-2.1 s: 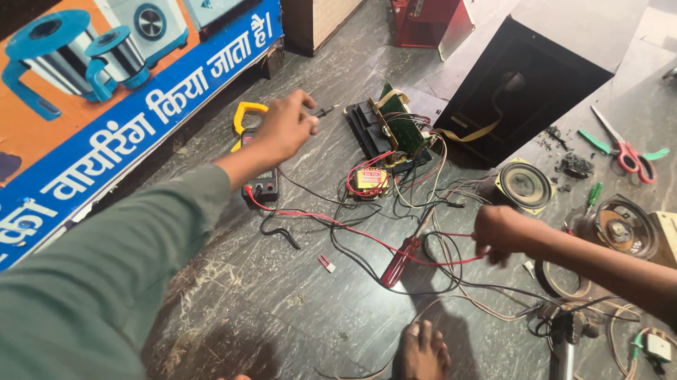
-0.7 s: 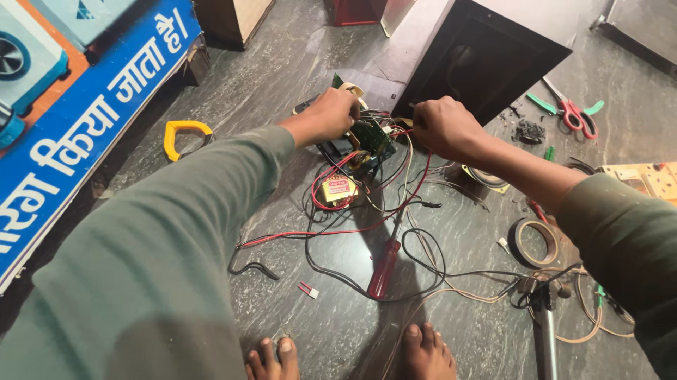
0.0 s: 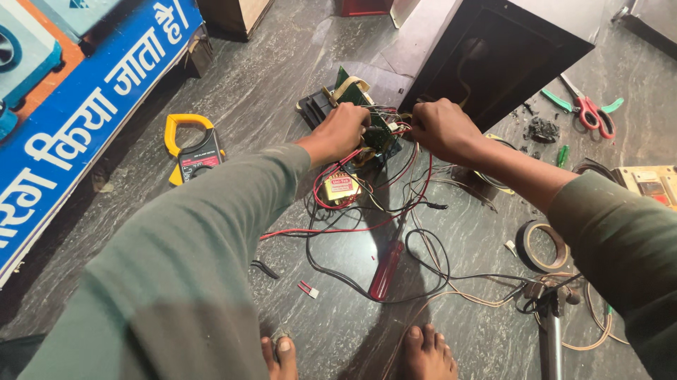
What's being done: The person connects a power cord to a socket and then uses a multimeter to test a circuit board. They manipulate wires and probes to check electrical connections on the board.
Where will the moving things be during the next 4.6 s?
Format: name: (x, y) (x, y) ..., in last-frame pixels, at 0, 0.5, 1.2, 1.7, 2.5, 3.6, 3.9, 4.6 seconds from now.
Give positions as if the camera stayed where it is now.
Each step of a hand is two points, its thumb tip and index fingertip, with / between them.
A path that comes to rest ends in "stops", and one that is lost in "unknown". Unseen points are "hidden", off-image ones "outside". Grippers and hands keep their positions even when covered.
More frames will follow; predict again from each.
clamp multimeter with yellow jaws: (198, 158) (198, 158) (198, 158) (213, 171) (276, 129) (274, 121) stops
black test probe with lead: (365, 125) (365, 126) (365, 124) (324, 121) (256, 115) (361, 118) (363, 125) (366, 123)
left hand: (362, 129)/(365, 125) (364, 128)/(365, 126) (362, 127)/(364, 124) (209, 153)/(189, 153) (260, 122)/(246, 120) (362, 122)/(358, 118) (365, 129)/(361, 127) (368, 126)/(362, 125)

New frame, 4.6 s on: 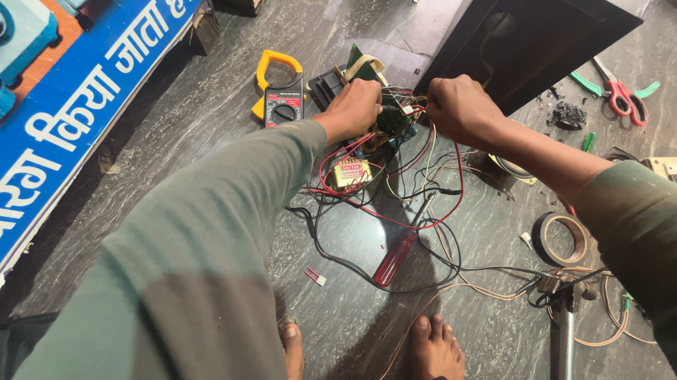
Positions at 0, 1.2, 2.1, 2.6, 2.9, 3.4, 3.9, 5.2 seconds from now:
black test probe with lead: (379, 106) (381, 103) (378, 88) (374, 100) (378, 106) (380, 106) (381, 106) (382, 101)
left hand: (380, 109)/(375, 107) (381, 107)/(376, 105) (377, 96)/(372, 91) (369, 104)/(367, 106) (374, 115)/(370, 111) (379, 114)/(373, 112) (379, 112)/(372, 111) (381, 107)/(375, 104)

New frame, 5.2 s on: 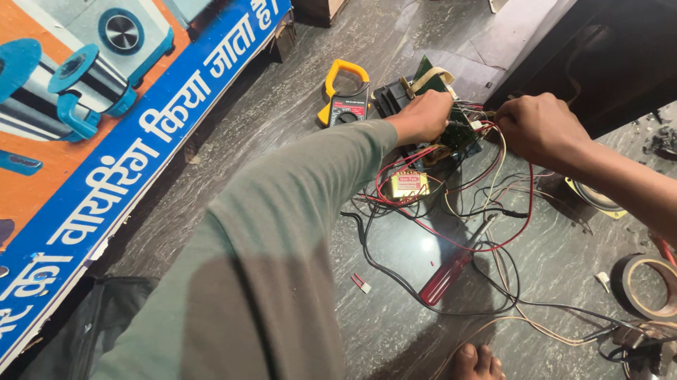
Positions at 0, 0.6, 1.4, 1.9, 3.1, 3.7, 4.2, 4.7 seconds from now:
red test probe with lead: (491, 119) (508, 128) (492, 127) stops
right hand: (501, 117)/(498, 119) (519, 118)/(521, 132) (490, 136)/(502, 134) (488, 135)/(497, 143) (490, 129)/(493, 144) (492, 128)/(496, 140) (495, 127)/(499, 140) (492, 125)/(494, 136)

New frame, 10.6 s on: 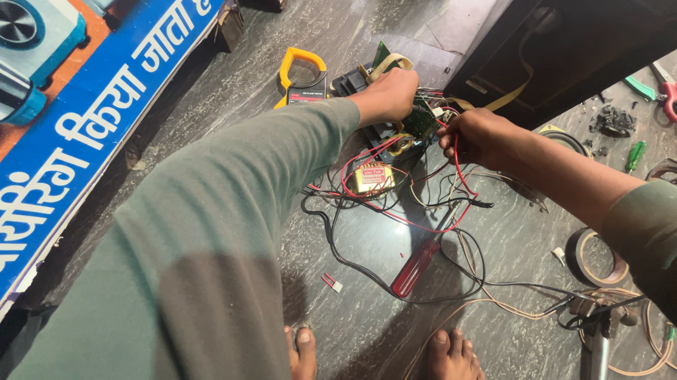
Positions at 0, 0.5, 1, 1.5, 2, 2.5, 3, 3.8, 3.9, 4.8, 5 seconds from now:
black test probe with lead: (419, 97) (420, 95) (421, 96) (422, 97) (422, 96) (424, 96) (425, 97) (407, 83) (399, 71) (308, 94) (310, 118)
red test probe with lead: (444, 126) (440, 129) (443, 126) (443, 126) (444, 126) (445, 126) (445, 126) (458, 119) (463, 116) (572, 123) (548, 99)
left hand: (404, 104)/(404, 96) (407, 103)/(406, 95) (406, 102)/(407, 95) (406, 101)/(406, 98) (409, 99)/(407, 92) (406, 103)/(407, 97) (408, 99)/(409, 97) (401, 86)/(395, 91) (398, 84)/(401, 93) (303, 111)/(304, 109) (312, 121)/(312, 122)
right hand: (447, 130)/(444, 134) (441, 133)/(440, 138) (442, 132)/(441, 135) (446, 129)/(443, 132) (450, 129)/(446, 131) (447, 130)/(444, 133) (449, 129)/(444, 134) (463, 121)/(463, 133) (471, 120)/(468, 135) (584, 135)/(576, 135) (570, 112)/(572, 99)

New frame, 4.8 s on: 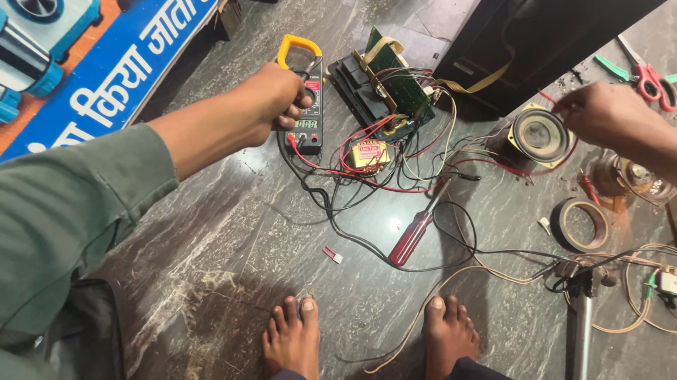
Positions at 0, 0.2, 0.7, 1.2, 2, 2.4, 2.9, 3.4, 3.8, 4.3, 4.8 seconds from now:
clamp multimeter with yellow jaws: (308, 97) (308, 97) (308, 97) (308, 97) (304, 94) (304, 92) (309, 73) stops
black test probe with lead: (306, 76) (308, 100) (339, 95) (382, 84) hidden hidden (320, 74) (392, 59) (397, 75) (398, 81) (402, 81)
red test probe with lead: (552, 101) (529, 79) (463, 83) (445, 88) (444, 84) (438, 87) (441, 93) (435, 84) stops
left hand: (301, 93)/(302, 91) (309, 103)/(310, 103) (318, 92)/(328, 88) (367, 89)/(374, 86) (283, 97)/(264, 99) (296, 109)/(271, 104) (321, 73)/(314, 66) (384, 85)/(394, 81) (389, 89)/(393, 86) (395, 93)/(393, 90) (398, 93)/(397, 89)
right hand: (563, 112)/(556, 113) (549, 90)/(550, 78) (490, 75)/(477, 77) (454, 92)/(453, 89) (450, 86)/(454, 87) (446, 94)/(448, 94) (443, 97)/(451, 101) (438, 98)/(439, 90) (436, 96)/(445, 93) (435, 91)/(446, 93) (435, 94)/(449, 98)

